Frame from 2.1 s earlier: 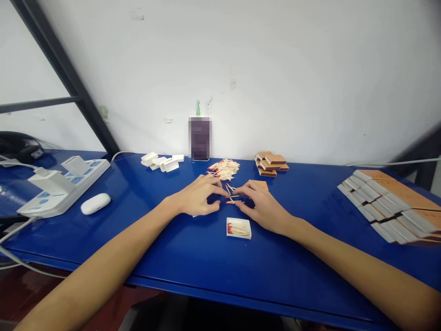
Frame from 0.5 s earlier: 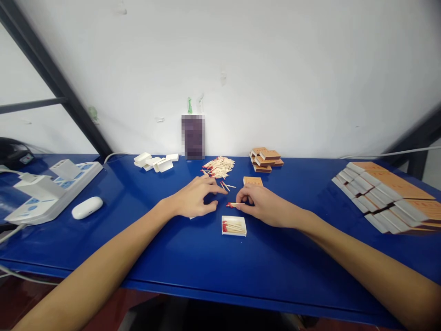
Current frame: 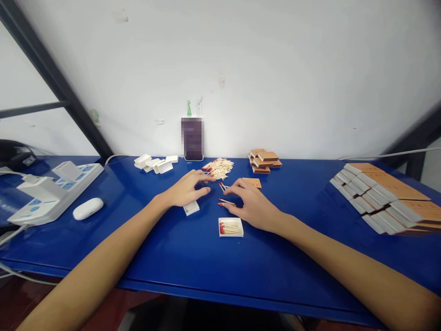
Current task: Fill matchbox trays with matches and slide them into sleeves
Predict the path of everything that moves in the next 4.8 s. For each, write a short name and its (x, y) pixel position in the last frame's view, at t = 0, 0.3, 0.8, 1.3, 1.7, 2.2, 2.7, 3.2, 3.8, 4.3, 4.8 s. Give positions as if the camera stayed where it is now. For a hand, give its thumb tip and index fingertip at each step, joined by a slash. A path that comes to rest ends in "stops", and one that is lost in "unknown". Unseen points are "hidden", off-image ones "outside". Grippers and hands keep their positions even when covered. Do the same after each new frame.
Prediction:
small bunch of red-tipped matches: (226, 203) (223, 203) (224, 202) (226, 204) (228, 206) (230, 207) (233, 208) (240, 210) (248, 207) (248, 205) (234, 213)
single red-tipped match: hidden hidden hidden hidden hidden hidden hidden (315, 290) (315, 290) (322, 295) (301, 320)
left hand: (210, 189)/(217, 181) (207, 178)/(212, 179) (212, 179)/(212, 181) (210, 180)/(210, 182) (208, 181)/(210, 183) (210, 183)/(212, 184) (214, 186)/(217, 183) (221, 203)/(225, 193) (241, 233)/(242, 226) (331, 304)/(310, 271) (291, 302)/(274, 295)
right hand: (225, 203)/(223, 198) (223, 198)/(218, 193) (228, 201)/(221, 202) (228, 204)/(224, 209) (228, 206)/(226, 207) (231, 207)/(228, 207) (235, 208)/(236, 210) (247, 213)/(244, 213) (250, 212)/(251, 214) (255, 208)/(257, 211) (232, 225)/(234, 231)

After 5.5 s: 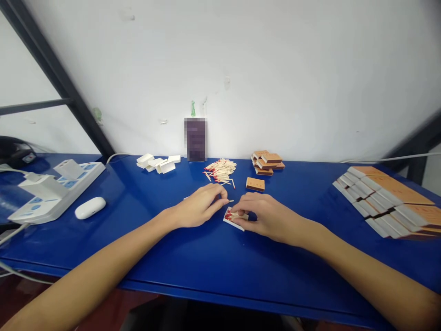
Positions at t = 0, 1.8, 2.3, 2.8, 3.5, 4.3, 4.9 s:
left hand: (229, 200)/(225, 205) (236, 239)/(240, 216) unknown
right hand: (233, 221)/(230, 221) (259, 187)/(252, 180) (241, 185)/(231, 184) (229, 190)/(228, 188) (224, 188)/(223, 193) (224, 187)/(218, 187) (226, 187)/(219, 186)

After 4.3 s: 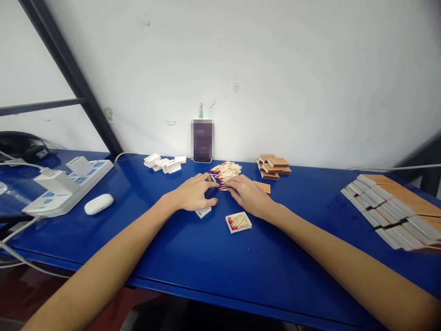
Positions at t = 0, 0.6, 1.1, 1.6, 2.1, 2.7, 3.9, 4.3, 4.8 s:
left hand: (218, 201)/(221, 187) (218, 202)/(223, 188) (221, 199)/(225, 186) (221, 197)/(223, 191) (216, 193)/(220, 186) (216, 194)/(221, 185) (218, 193)/(222, 183) (218, 194)/(223, 184) (209, 185)/(215, 179)
right hand: (230, 189)/(223, 188) (232, 189)/(224, 188) (233, 187)/(227, 186) (233, 187)/(228, 188) (232, 189)/(229, 193) (234, 190)/(230, 193) (234, 188)/(229, 189) (235, 188)/(228, 183) (233, 188)/(232, 192)

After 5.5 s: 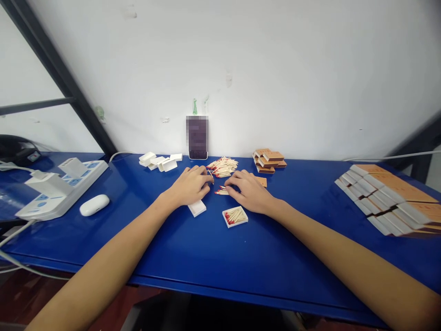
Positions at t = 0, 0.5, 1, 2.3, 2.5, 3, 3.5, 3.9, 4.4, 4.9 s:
white matchbox tray with matches: (235, 217) (235, 217) (237, 218) (241, 220) (243, 219) (245, 220) (243, 218) stops
small bunch of red-tipped matches: (223, 192) (223, 195) (247, 200) (246, 213) (250, 211) (253, 212) hidden hidden hidden hidden
left hand: (209, 185)/(213, 184) (209, 188)/(210, 190) (241, 218)/(238, 216) (231, 220)/(234, 214) (236, 221)/(237, 213) (250, 217)/(240, 217) (241, 232)/(236, 213) (242, 230)/(225, 211) (239, 220)/(230, 210) (238, 210)/(234, 205)
right hand: (227, 187)/(226, 190) (229, 193)/(228, 196) (251, 204)/(252, 207) (254, 207)/(259, 211) (261, 211)/(264, 214) (266, 213)/(269, 216) (254, 223)/(253, 215) (251, 216)/(256, 218) (247, 207)/(247, 211) (255, 217)/(243, 210)

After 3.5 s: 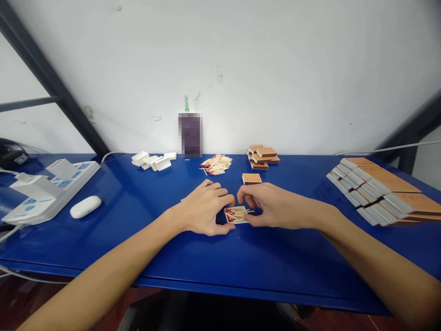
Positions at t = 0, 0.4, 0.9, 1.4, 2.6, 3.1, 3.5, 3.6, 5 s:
white matchbox tray with matches: (236, 215) (234, 211) (236, 208) (236, 212) (230, 210) (229, 212) stops
left hand: (234, 228)/(229, 210) (235, 227)/(219, 208) (232, 217)/(223, 207) (230, 207)/(227, 202) (231, 220)/(225, 206) (231, 223)/(226, 205) (196, 178)/(203, 176) (198, 176)/(204, 171) (215, 191)/(219, 188)
right hand: (246, 219)/(246, 211) (244, 212)/(249, 214) (239, 204)/(239, 208) (247, 214)/(236, 207) (235, 191)/(235, 198) (236, 193)/(233, 202) (229, 191)/(225, 202) (227, 183)/(221, 182) (238, 194)/(238, 198)

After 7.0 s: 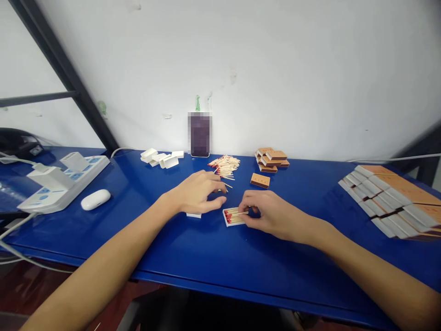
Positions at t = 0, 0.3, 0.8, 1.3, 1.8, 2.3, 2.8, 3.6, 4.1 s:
white matchbox tray with matches: (234, 216) (234, 216) (237, 213) (238, 214) (230, 201) (229, 200) hidden hidden hidden
orange matchbox sleeve: (260, 180) (260, 180) (260, 180) (258, 180) (255, 190) (248, 202) (240, 209) hidden hidden
empty white matchbox tray: (194, 214) (194, 214) (194, 214) (194, 214) (194, 214) (194, 214) (194, 214) (194, 214) (212, 212)
left hand: (227, 201)/(225, 196) (237, 233)/(227, 212) (233, 222)/(240, 201) (233, 220)/(236, 205) (230, 209)/(231, 197) (232, 209)/(228, 198) (247, 228)/(243, 198) (217, 184)/(207, 192) (216, 209)/(203, 207)
right hand: (243, 214)/(243, 219) (251, 208)/(250, 208) (250, 211)/(253, 214) (253, 188)/(253, 191) (253, 195)/(247, 184) (248, 210)/(240, 197) (237, 218)/(237, 208) (277, 165)/(275, 148) (273, 166)/(268, 161)

